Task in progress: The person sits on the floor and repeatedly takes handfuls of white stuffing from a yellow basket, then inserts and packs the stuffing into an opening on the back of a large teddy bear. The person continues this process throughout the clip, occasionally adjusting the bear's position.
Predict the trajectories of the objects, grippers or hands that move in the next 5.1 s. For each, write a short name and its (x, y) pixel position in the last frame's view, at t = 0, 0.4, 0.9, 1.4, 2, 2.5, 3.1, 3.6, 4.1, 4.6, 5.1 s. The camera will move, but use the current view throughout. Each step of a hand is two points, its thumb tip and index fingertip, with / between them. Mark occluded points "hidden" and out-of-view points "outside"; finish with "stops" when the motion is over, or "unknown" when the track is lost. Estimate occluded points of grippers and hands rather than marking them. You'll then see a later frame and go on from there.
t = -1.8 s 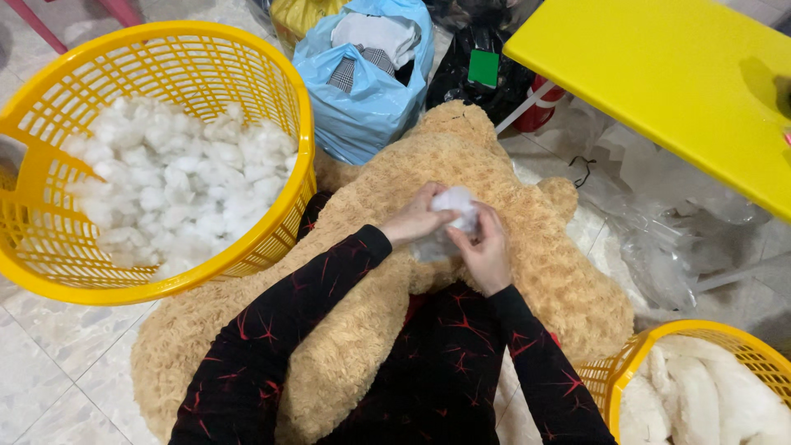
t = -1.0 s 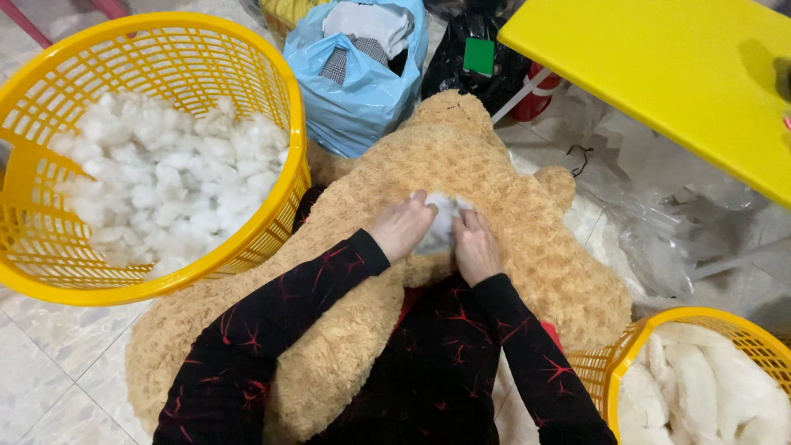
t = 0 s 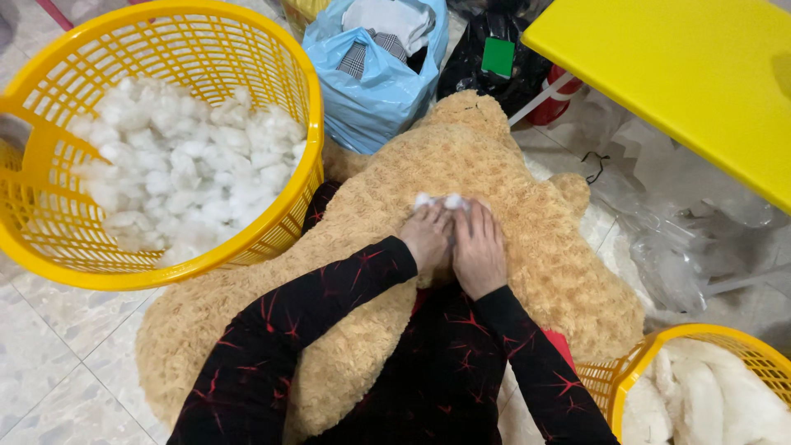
handful of white stuffing: hidden hidden hidden hidden (200, 171) (243, 129) (353, 161) (490, 204) (501, 205) (489, 205) (498, 198)
left hand: (440, 251)/(449, 219) (442, 229)/(447, 203) (283, 161)/(291, 137) (253, 222)/(251, 215) (189, 166)/(194, 169) (243, 143)/(230, 112) (310, 171)/(299, 127) (472, 178)/(479, 175) (466, 192)/(482, 167) (460, 196)/(473, 186) (477, 179)/(467, 146)
right hand: (458, 238)/(461, 210) (460, 239)/(458, 211) (460, 234)/(452, 206) (251, 217)/(258, 206) (258, 206)/(250, 174) (242, 158)/(238, 137) (377, 143)/(362, 140) (497, 207)/(503, 194) (527, 207)/(526, 195) (513, 211)/(521, 210) (521, 209)/(529, 210)

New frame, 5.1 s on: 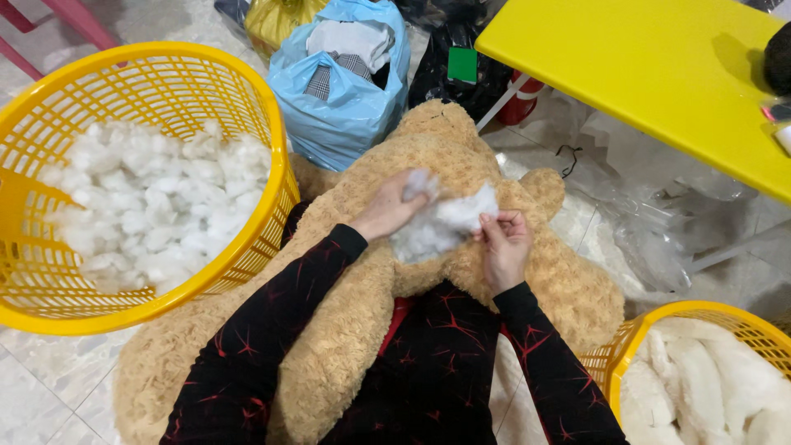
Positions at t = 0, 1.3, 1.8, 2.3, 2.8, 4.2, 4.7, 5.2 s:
left hand: (437, 192)/(426, 161) (422, 228)/(422, 192) (445, 221)/(437, 211) (393, 171)/(391, 169) (447, 225)/(445, 210) (401, 272)/(411, 250) (248, 183)/(255, 174) (190, 221)/(187, 215)
right hand: (488, 215)/(495, 216) (477, 216)/(483, 201) (464, 221)/(463, 208) (477, 219)/(476, 216) (467, 223)/(470, 223) (415, 274)/(423, 261) (389, 264)/(392, 228) (229, 263)/(211, 218)

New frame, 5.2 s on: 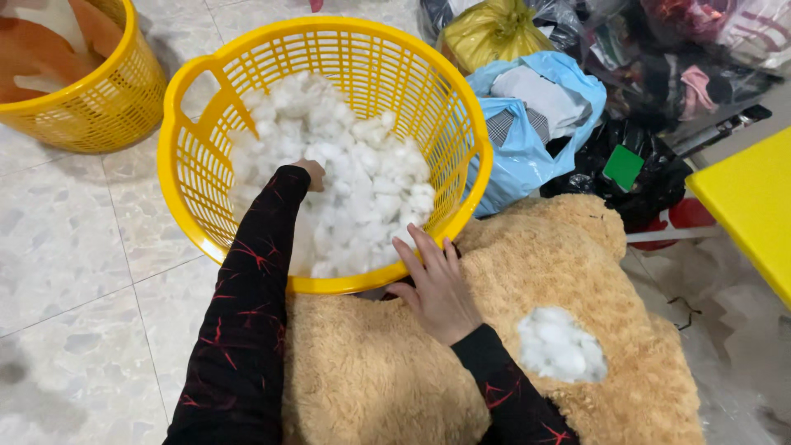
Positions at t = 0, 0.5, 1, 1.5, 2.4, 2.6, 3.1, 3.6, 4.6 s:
handful of white stuffing: hidden hidden hidden (484, 227) (580, 332) (579, 328) (599, 352) (584, 334) (574, 337)
left hand: (321, 188)/(319, 179) (360, 159)/(369, 153) (356, 156)/(355, 156) (479, 221)/(480, 200) (560, 328)/(566, 325) (544, 310)/(548, 301) (579, 351)/(586, 343) (530, 301)/(542, 301) (523, 312)/(550, 305)
right hand: (392, 287)/(401, 239) (406, 273)/(417, 234) (409, 268)/(419, 234) (504, 280)/(523, 254) (596, 355)/(602, 350) (611, 362)/(615, 352) (598, 368)/(625, 345) (618, 365)/(620, 352) (587, 359)/(587, 359)

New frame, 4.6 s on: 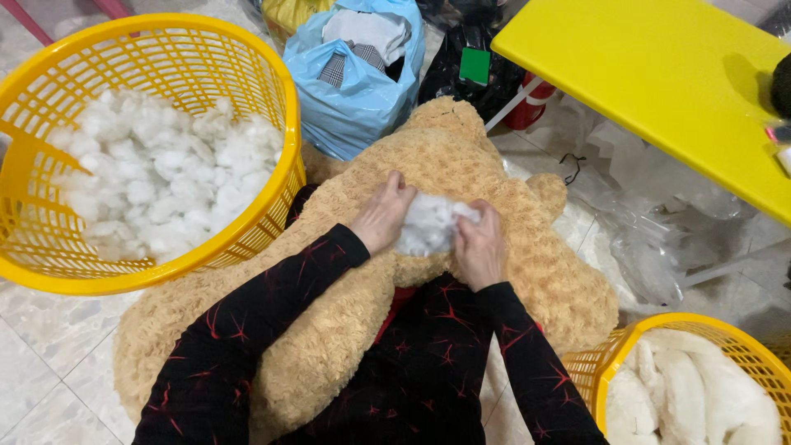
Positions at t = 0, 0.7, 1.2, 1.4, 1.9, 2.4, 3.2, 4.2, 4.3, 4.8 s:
left hand: (390, 214)/(408, 198) (407, 241)/(407, 222) (430, 255)/(424, 239) (427, 273)/(424, 247) (425, 228)/(420, 204) (411, 258)/(404, 242) (431, 246)/(427, 226) (436, 245)/(433, 210) (437, 243)/(428, 213) (411, 199)/(448, 204)
right hand: (455, 229)/(457, 230) (424, 254)/(420, 227) (455, 256)/(452, 239) (450, 259)/(440, 229) (442, 214)/(446, 217) (455, 243)/(437, 220) (447, 252)/(441, 219) (442, 239)/(447, 211) (440, 230)/(461, 210) (459, 226)/(464, 227)

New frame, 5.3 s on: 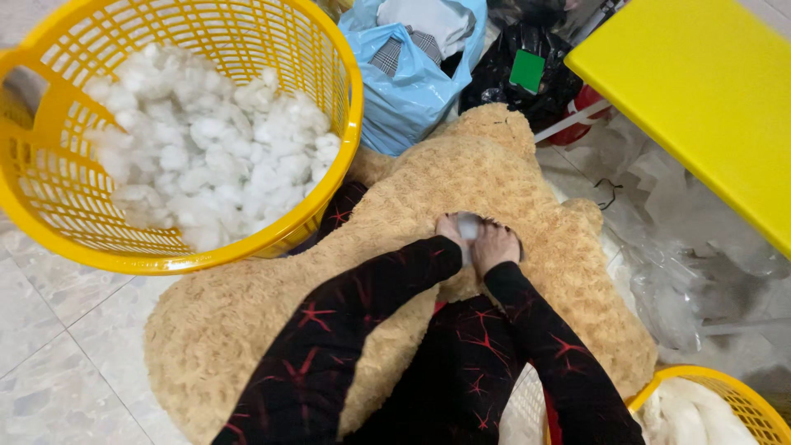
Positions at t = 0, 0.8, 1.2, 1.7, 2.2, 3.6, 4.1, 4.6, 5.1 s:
handful of white stuffing: hidden hidden hidden hidden (274, 125) (500, 226) (502, 215) (499, 232) (484, 233)
left hand: (487, 238)/(468, 230) (467, 275)/(465, 249) (396, 153)/(392, 147) (300, 187)/(301, 163) (273, 132)/(275, 126) (496, 239)/(507, 206) (448, 186)/(458, 187) (491, 223)/(500, 217) (452, 264)/(453, 245)
right hand: (476, 240)/(482, 227) (488, 265)/(488, 243) (453, 224)/(455, 199) (310, 193)/(307, 176) (335, 171)/(332, 150) (500, 245)/(508, 223) (532, 236)/(535, 229) (510, 234)/(511, 227) (500, 266)/(497, 239)

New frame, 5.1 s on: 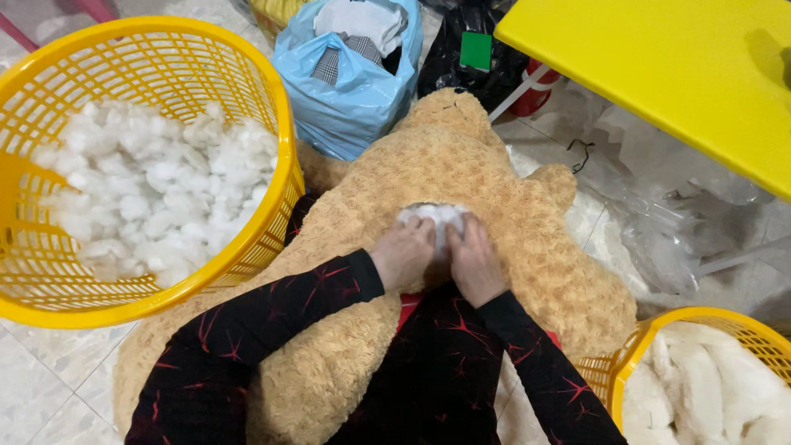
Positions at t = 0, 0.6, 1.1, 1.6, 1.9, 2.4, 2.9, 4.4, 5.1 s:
large tan teddy bear: (381, 244) (393, 247) (393, 247) (393, 247) (393, 247) (393, 247) (393, 247) (384, 247) (324, 226)
handful of white stuffing: hidden hidden hidden (220, 176) (257, 158) (400, 188) (477, 221) (446, 226) hidden
left hand: (415, 260)/(415, 241) (378, 230)/(389, 229) (209, 197)/(217, 188) (213, 183)/(216, 177) (251, 180)/(245, 156) (391, 185)/(384, 178) (467, 221)/(471, 209) (421, 247)/(418, 246) (250, 227)/(254, 196)
right hand: (460, 253)/(453, 227) (462, 248)/(435, 210) (234, 189)/(227, 180) (241, 187)/(233, 172) (272, 173)/(274, 136) (513, 214)/(512, 209) (482, 228)/(486, 229) (468, 244)/(463, 222) (255, 191)/(244, 177)

